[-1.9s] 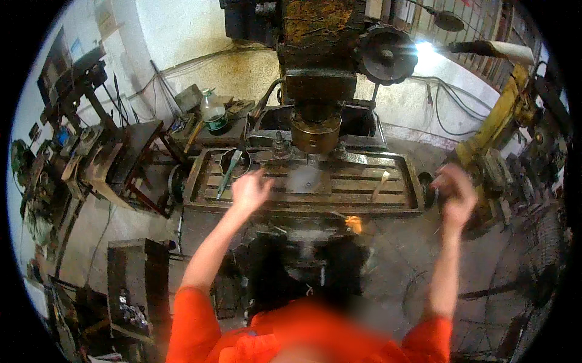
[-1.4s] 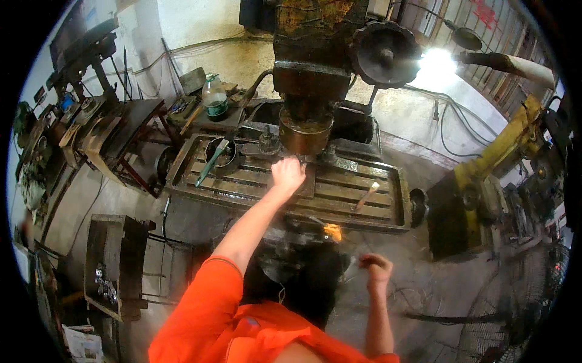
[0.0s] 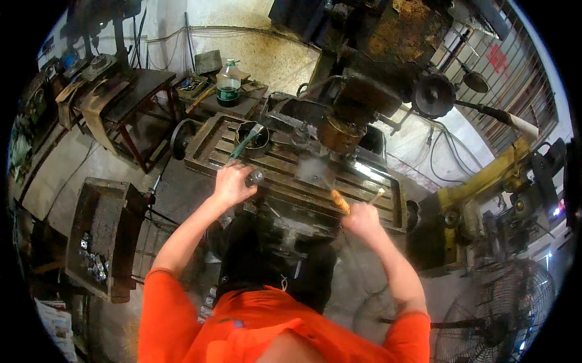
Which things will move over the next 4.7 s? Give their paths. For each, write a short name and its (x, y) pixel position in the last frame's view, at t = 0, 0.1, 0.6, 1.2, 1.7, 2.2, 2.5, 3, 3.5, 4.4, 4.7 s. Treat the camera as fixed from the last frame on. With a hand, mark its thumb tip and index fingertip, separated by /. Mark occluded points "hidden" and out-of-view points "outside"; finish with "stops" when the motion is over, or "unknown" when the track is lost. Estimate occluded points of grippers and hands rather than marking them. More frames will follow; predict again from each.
orange air blow gun: (340, 201) (347, 187) (316, 220) (349, 196) (362, 214) (340, 226) stops
feed lever with white grip: (503, 117) (503, 117) (503, 117) (503, 117) (503, 117) (503, 117) (503, 117) (504, 139) (485, 154) (473, 163) (469, 163)
small metal block with hole: (256, 177) (258, 179) (266, 190) (300, 177) (325, 162) (322, 159) (323, 158) (323, 157) (323, 159) (322, 160) (315, 156)
left hand: (252, 185)/(250, 170) (255, 186)/(253, 173) (263, 197)/(263, 181) (288, 186)/(294, 171) (311, 174)/(317, 168) (319, 169)/(307, 166) (318, 163)/(309, 157) (317, 163)/(308, 160) (320, 163)/(308, 159) (318, 163)/(307, 160) (310, 163)/(307, 153)
right hand: (346, 218)/(354, 217) (349, 205)/(357, 205) (329, 237)/(337, 236) (352, 211)/(357, 212) (359, 232)/(356, 228) (344, 237)/(345, 232) (397, 232)/(394, 222) (531, 166)/(530, 152) (511, 196)/(509, 194) (493, 210)/(493, 208) (485, 214)/(485, 211)

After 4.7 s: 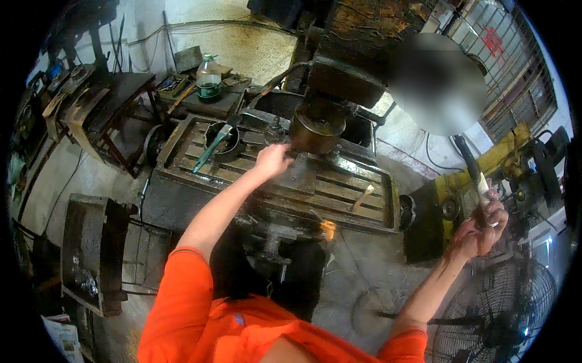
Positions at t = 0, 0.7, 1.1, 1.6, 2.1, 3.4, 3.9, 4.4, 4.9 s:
orange air blow gun: (327, 229) (327, 229) (327, 229) (327, 229) (327, 229) (327, 229) (327, 229) (329, 227) (289, 244)
feed lever with white grip: (474, 169) hidden hidden (461, 191) (458, 186) (488, 151) (509, 120) (513, 116) (513, 116)
small metal block with hole: (292, 155) (78, 262) (78, 263) hidden hidden hidden hidden hidden hidden
small metal block with hole: hidden hidden hidden hidden hidden (196, 182) (205, 178) (196, 190) (225, 208)
left hand: (289, 162)/(285, 151) (85, 270)/(80, 262) (81, 272)/(77, 267) (80, 265)/(79, 263) (76, 262)/(72, 260) (200, 185)/(206, 175) (211, 191)/(210, 172) (205, 200)/(201, 187) (225, 196)/(235, 198)
right hand: (489, 225)/(489, 220) (481, 201)/(484, 204) (469, 203)/(467, 202) (467, 218)/(472, 209) (472, 234)/(467, 231) (527, 192)/(519, 194) (543, 156)/(538, 138) (325, 241)/(324, 239) (299, 260)/(308, 253)

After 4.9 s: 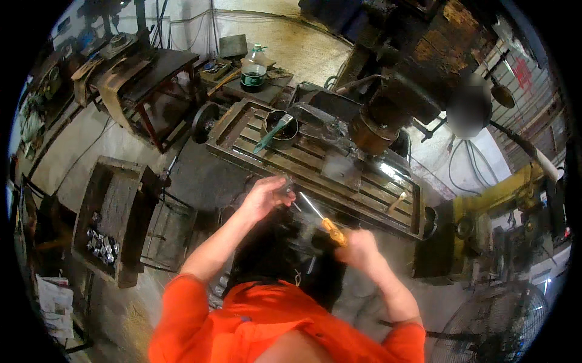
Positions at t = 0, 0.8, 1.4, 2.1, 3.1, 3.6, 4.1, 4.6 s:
green-handled brush: (272, 134) (272, 134) (272, 134) (272, 134) (272, 134) (275, 130) (319, 151) (333, 156)
orange air blow gun: (334, 231) (368, 182) (387, 212) (365, 225) stops
feed lever with white grip: (531, 151) (531, 151) (531, 151) (531, 151) (499, 179) (501, 182) stops
small metal block with hole: (285, 189) (301, 180) (345, 161) (349, 156) stops
left hand: (282, 178)/(289, 182) (304, 181)/(301, 174) (344, 168)/(342, 155) (345, 162)/(341, 153) (344, 159)/(334, 153) (270, 140)/(271, 121) (311, 156)/(309, 152) (329, 157)/(325, 151)
right hand: (339, 248)/(347, 243) (368, 194)/(373, 197) (380, 229)/(376, 220) (394, 238)/(392, 231) (510, 236)/(510, 229) (508, 233)/(508, 228) stops

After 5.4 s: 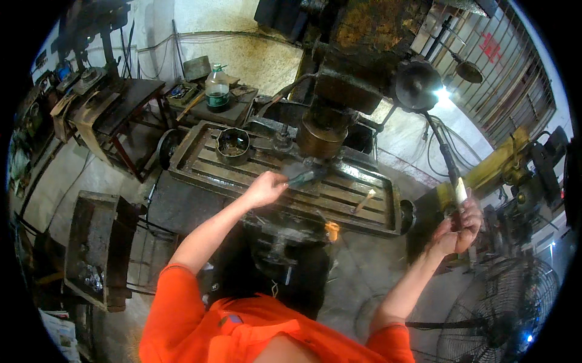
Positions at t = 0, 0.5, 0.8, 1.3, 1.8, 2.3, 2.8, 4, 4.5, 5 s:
green-handled brush: (293, 181) (292, 179) (290, 178) (270, 172) (269, 164) (274, 165) (290, 177) (224, 142) (223, 152) (223, 152)
feed lever with white grip: (454, 172) (446, 178) (440, 178) (430, 164) (451, 163) (470, 163) (476, 159) (500, 111) stops
left hand: (286, 184)/(286, 181) (285, 183)/(285, 177) (282, 183)/(282, 177) (259, 174)/(253, 177) (259, 167)/(258, 157) (264, 168)/(261, 158) (280, 183)/(279, 177) (223, 157)/(222, 144) (289, 172)/(279, 166) (311, 166)/(300, 167)
right hand: (466, 229)/(463, 226) (457, 233)/(451, 231) (450, 234)/(444, 232) (433, 210)/(429, 217) (451, 215)/(447, 209) (477, 219)/(468, 190) (493, 198)/(490, 196) (507, 188)/(516, 161) (334, 245)/(333, 237) (326, 244)/(328, 243)

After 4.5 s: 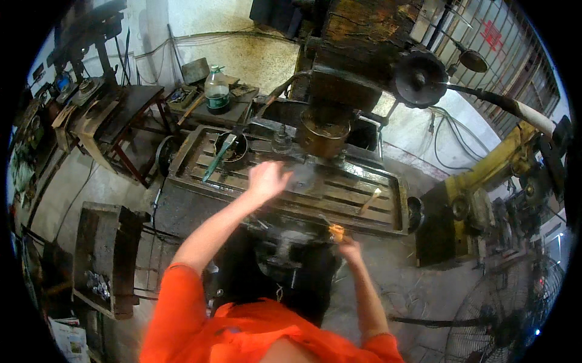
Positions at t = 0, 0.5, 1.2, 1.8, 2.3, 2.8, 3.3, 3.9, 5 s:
orange air blow gun: (336, 232) (335, 233) (348, 245) (287, 229) (318, 207) (346, 214) (337, 233) stops
feed lever with white grip: (512, 107) (512, 107) (512, 107) (512, 107) (512, 107) (512, 107) (512, 107) (512, 107) (486, 152)
small metal block with hole: (311, 163) (311, 163) (310, 163) (248, 195) (258, 187) (303, 168) (305, 169) (311, 161) (309, 164)
left hand: (289, 174)/(279, 168) (313, 166)/(302, 168) (311, 170)/(301, 169) (245, 201)/(248, 184) (255, 193)/(259, 175) (289, 180)/(299, 170) (305, 178)/(293, 173) (308, 167)/(296, 161) (308, 168)/(298, 164)
right hand: (341, 246)/(340, 237) (332, 246)/(334, 244) (347, 261)/(349, 245) (307, 239)/(316, 234) (332, 216)/(340, 214) (355, 228)/(357, 229) (340, 240)/(341, 234) (479, 171)/(478, 150) (512, 206)/(515, 196)

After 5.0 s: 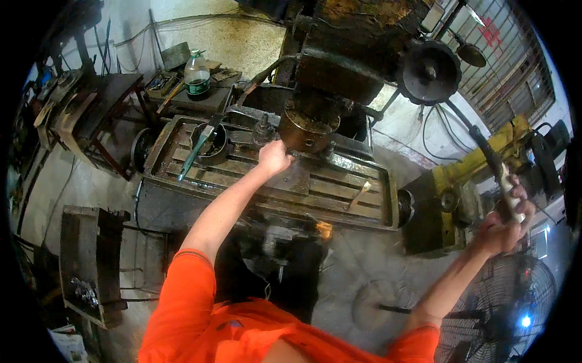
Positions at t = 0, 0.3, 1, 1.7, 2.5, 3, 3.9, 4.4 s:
feed lever with white grip: (497, 163) (497, 162) (482, 170) (466, 173) (445, 175) (449, 174) (473, 165) (482, 152)
left hand: (293, 159)/(282, 156) (292, 158)/(283, 154) (289, 159)/(281, 152) (248, 165)/(248, 154) (241, 178)/(241, 168) (231, 182)/(231, 170) (181, 193)/(180, 178) (175, 190)/(175, 188)
right hand: (513, 218)/(516, 208) (515, 214)/(518, 206) (498, 228)/(497, 218) (454, 218)/(456, 217) (432, 226)/(430, 223) (437, 224)/(438, 223) (465, 230)/(487, 191) (464, 211)/(509, 196)

